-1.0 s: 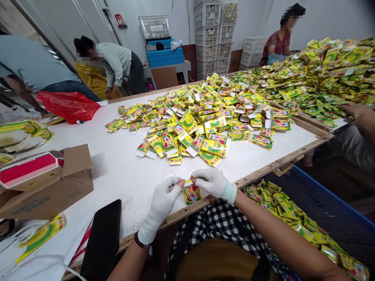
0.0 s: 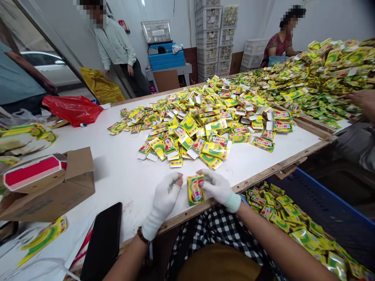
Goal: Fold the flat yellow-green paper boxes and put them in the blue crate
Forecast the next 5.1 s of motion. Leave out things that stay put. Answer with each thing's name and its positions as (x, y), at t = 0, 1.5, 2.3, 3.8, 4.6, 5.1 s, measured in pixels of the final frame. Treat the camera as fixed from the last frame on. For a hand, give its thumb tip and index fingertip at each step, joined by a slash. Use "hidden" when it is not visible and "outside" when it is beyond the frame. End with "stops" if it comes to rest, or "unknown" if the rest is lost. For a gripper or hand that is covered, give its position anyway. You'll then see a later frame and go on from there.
yellow-green paper box: (197, 146) (194, 190) (195, 196) hidden hidden hidden
yellow-green paper box: (169, 146) (169, 146) (169, 146) (169, 148) (200, 185) (196, 191)
left hand: (180, 181)/(182, 176) (189, 181)/(186, 176) (187, 192)/(190, 190) (175, 150)/(173, 155) (196, 183)/(197, 184) (190, 183)/(188, 179)
right hand: (203, 184)/(200, 175) (193, 184)/(192, 182) (198, 187)/(195, 190) (196, 189)/(197, 168) (196, 196)/(195, 184) (202, 185)/(199, 177)

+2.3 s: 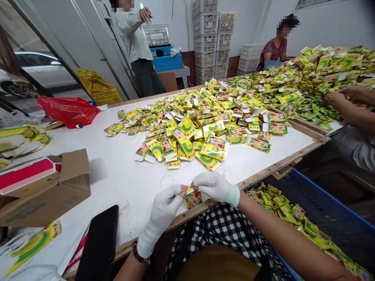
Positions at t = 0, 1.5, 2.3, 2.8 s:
yellow-green paper box: (168, 147) (167, 150) (198, 186) (194, 192)
left hand: (185, 194)/(188, 191) (173, 151)/(171, 157) (195, 185)/(195, 186) (188, 185)/(186, 181)
right hand: (196, 188)/(193, 191) (194, 190)/(195, 169) (194, 197)/(193, 185) (200, 186)/(197, 178)

